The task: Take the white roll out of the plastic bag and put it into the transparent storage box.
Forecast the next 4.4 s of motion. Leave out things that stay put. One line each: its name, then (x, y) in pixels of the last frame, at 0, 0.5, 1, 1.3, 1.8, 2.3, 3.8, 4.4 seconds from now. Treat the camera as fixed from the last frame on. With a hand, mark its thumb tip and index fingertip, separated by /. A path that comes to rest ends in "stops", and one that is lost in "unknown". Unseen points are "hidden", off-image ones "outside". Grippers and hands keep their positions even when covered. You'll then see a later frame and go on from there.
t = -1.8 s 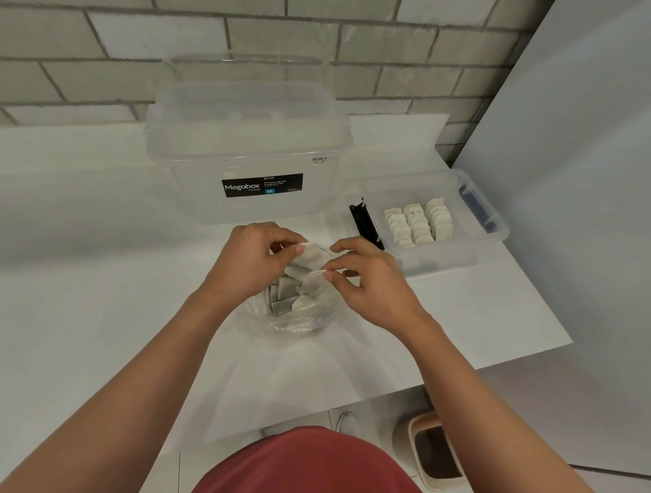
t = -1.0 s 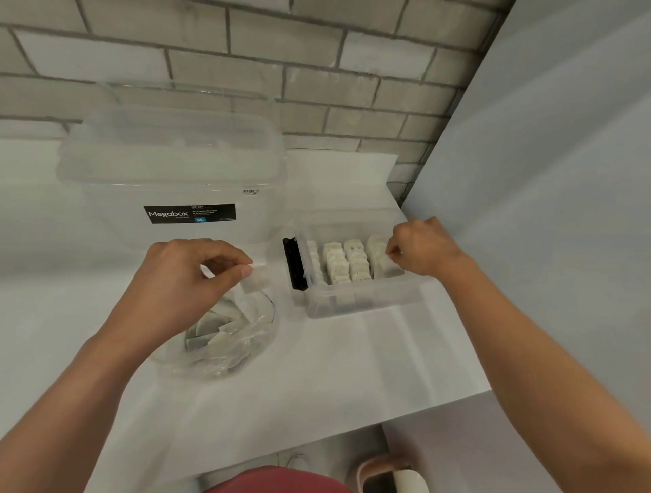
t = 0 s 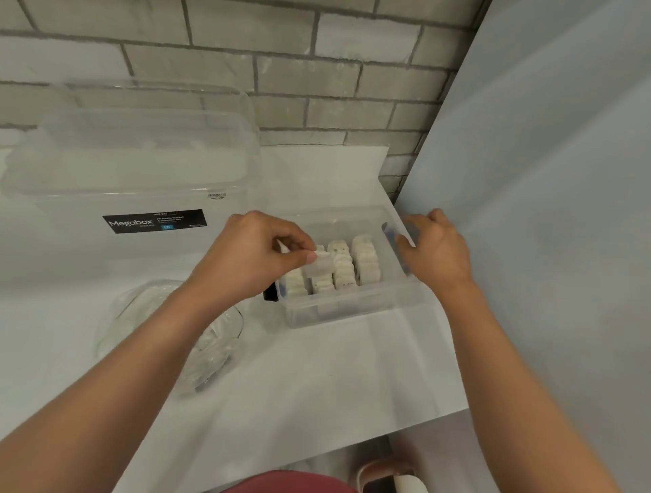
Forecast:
white roll sachet: (319, 264) (381, 274) (378, 278) (373, 277) hidden hidden hidden hidden
left hand: (315, 256)/(314, 253) (374, 270)/(380, 270) (371, 275)/(373, 272) (344, 253)/(344, 242) (119, 324)/(115, 308) (124, 394)/(140, 337) (147, 330)/(155, 306) (154, 324)/(160, 317)
right hand: (398, 230)/(407, 220) (399, 235)/(403, 250) (400, 236)/(402, 247) (401, 233)/(408, 232) (172, 325)/(164, 309) (190, 345)/(198, 354) (171, 328)/(171, 325) (175, 314)/(171, 299)

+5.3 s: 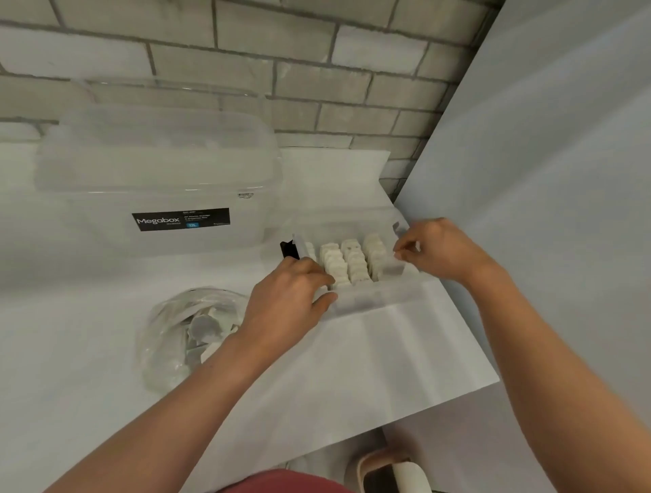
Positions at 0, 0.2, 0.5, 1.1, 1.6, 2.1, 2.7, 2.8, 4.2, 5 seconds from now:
white roll sachet: hidden hidden hidden hidden (213, 356) (191, 339) (210, 318) (239, 287) (311, 247) (305, 245)
left hand: (336, 290)/(334, 280) (333, 291)/(328, 291) (334, 292)/(328, 290) (295, 303)/(295, 286) (194, 374)/(191, 356) (197, 365)/(188, 330) (209, 333)/(208, 311) (226, 320)/(218, 293) (334, 289)/(311, 258) (192, 377)/(187, 345)
right hand: (401, 252)/(397, 253) (400, 267)/(393, 271) (406, 266)/(402, 272) (380, 257)/(376, 251) (229, 339)/(227, 345) (204, 332)/(202, 332) (225, 305)/(221, 302) (260, 274)/(257, 272) (312, 228)/(320, 230) (230, 342)/(223, 346)

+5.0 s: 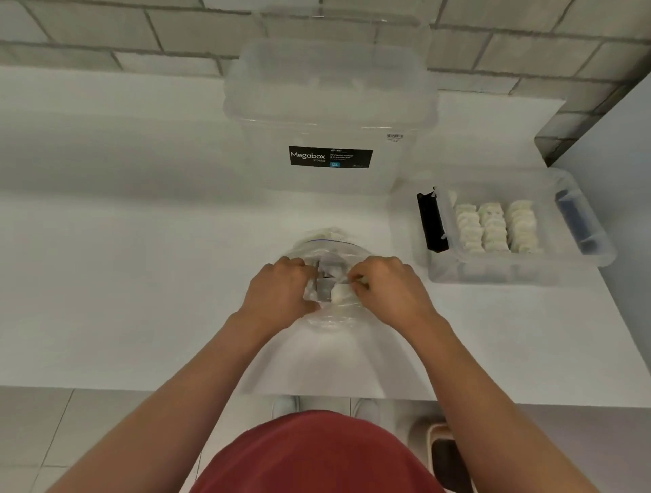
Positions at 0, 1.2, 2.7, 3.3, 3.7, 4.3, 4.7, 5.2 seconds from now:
white roll sachet: hidden (341, 245) (450, 215) (447, 214) (447, 208) hidden hidden hidden
left hand: (321, 302)/(318, 274) (335, 257)/(339, 247) (485, 248)/(452, 188) (485, 248)/(453, 184) (484, 247)/(452, 184) (317, 269)/(325, 254) (310, 311)/(305, 274) (307, 281)/(311, 247)
right hand: (358, 280)/(350, 282) (352, 247)/(350, 247) (459, 206)/(450, 203) (453, 209)/(448, 206) (459, 196)/(455, 196) (397, 232)/(391, 224) (361, 272)/(357, 282) (348, 268)/(341, 265)

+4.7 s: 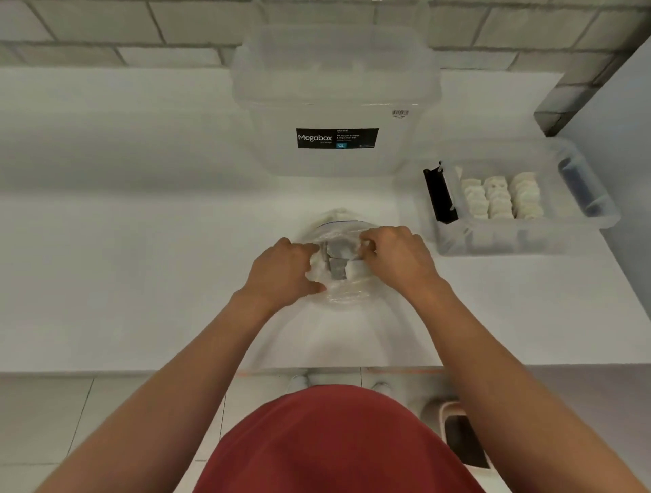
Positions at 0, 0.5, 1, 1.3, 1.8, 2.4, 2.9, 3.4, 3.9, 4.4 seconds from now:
white roll sachet: hidden (338, 248) (338, 229) (354, 225) (502, 150) (463, 192) (462, 189) (467, 174) (467, 174) hidden
left hand: (325, 288)/(317, 254) (321, 259)/(322, 227) (333, 231)/(333, 229) (344, 229)/(349, 229) (465, 212)/(438, 160) (495, 216)/(465, 155) (496, 216)/(465, 155) (482, 202)/(458, 160) (331, 267)/(336, 249) (337, 263)/(343, 252)
right hand: (373, 248)/(369, 258) (360, 244)/(352, 243) (350, 237)/(353, 231) (367, 222)/(365, 220) (520, 149)/(511, 147) (467, 183)/(456, 184) (462, 177)/(458, 177) (504, 131)/(500, 125) (376, 260)/(364, 252) (376, 267)/(363, 261)

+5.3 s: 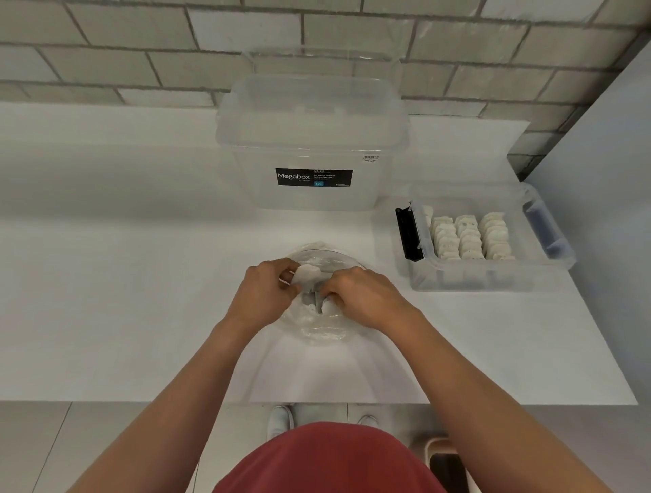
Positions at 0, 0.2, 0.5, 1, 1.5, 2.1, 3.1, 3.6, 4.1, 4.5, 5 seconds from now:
white roll sachet: (307, 275) (306, 276) (300, 273) (318, 258) (364, 250) (402, 253) (461, 211) (432, 239) (431, 232) (437, 223) hidden
white roll sachet: (330, 306) (329, 308) (326, 290) (389, 234) (444, 226) (424, 235) (442, 227) hidden hidden hidden hidden
left hand: (297, 287)/(303, 277) (296, 289)/(299, 284) (297, 288)/(296, 286) (320, 274)/(321, 267) (363, 266)/(366, 259) (401, 269)/(403, 266) (464, 256)/(427, 201) (465, 261)/(428, 207) (462, 260)/(429, 202) (329, 265)/(328, 251) (288, 305)/(301, 269)
right hand: (335, 295)/(320, 306) (334, 306)/(320, 313) (332, 279)/(321, 281) (411, 230)/(411, 223) (457, 220)/(455, 217) (429, 228)/(431, 224) (470, 202)/(468, 200) (437, 231)/(433, 228) (443, 216)/(444, 214) (389, 262)/(383, 253) (363, 302)/(361, 305)

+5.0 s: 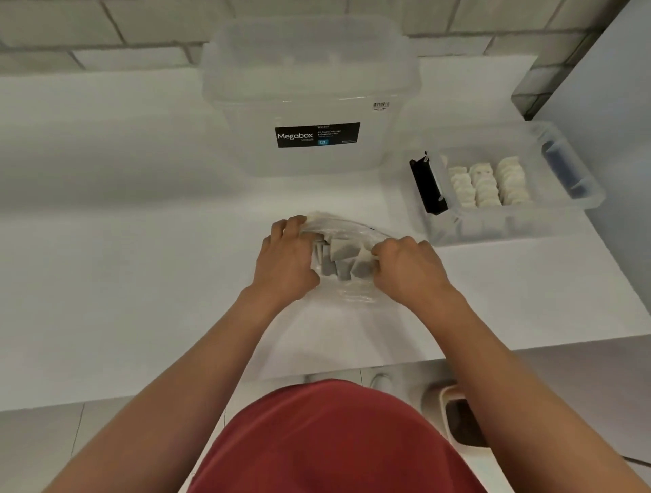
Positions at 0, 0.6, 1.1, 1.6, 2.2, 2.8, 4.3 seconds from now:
white roll sachet: (345, 249) (338, 244) (331, 239) (352, 227) (411, 185) (459, 192) hidden
white roll sachet: hidden hidden hidden hidden (360, 252) (360, 251) (427, 162)
left hand: (307, 276)/(314, 237) (330, 273)/(325, 230) (329, 249)/(325, 241) (338, 236)/(337, 228) (361, 258)/(345, 267) (340, 256)/(350, 258) (449, 173)/(429, 131)
right hand: (386, 264)/(384, 267) (359, 243)/(359, 240) (350, 229)/(341, 224) (373, 223)/(369, 219) (436, 183)/(427, 173) (464, 180)/(452, 184) (435, 183)/(437, 184)

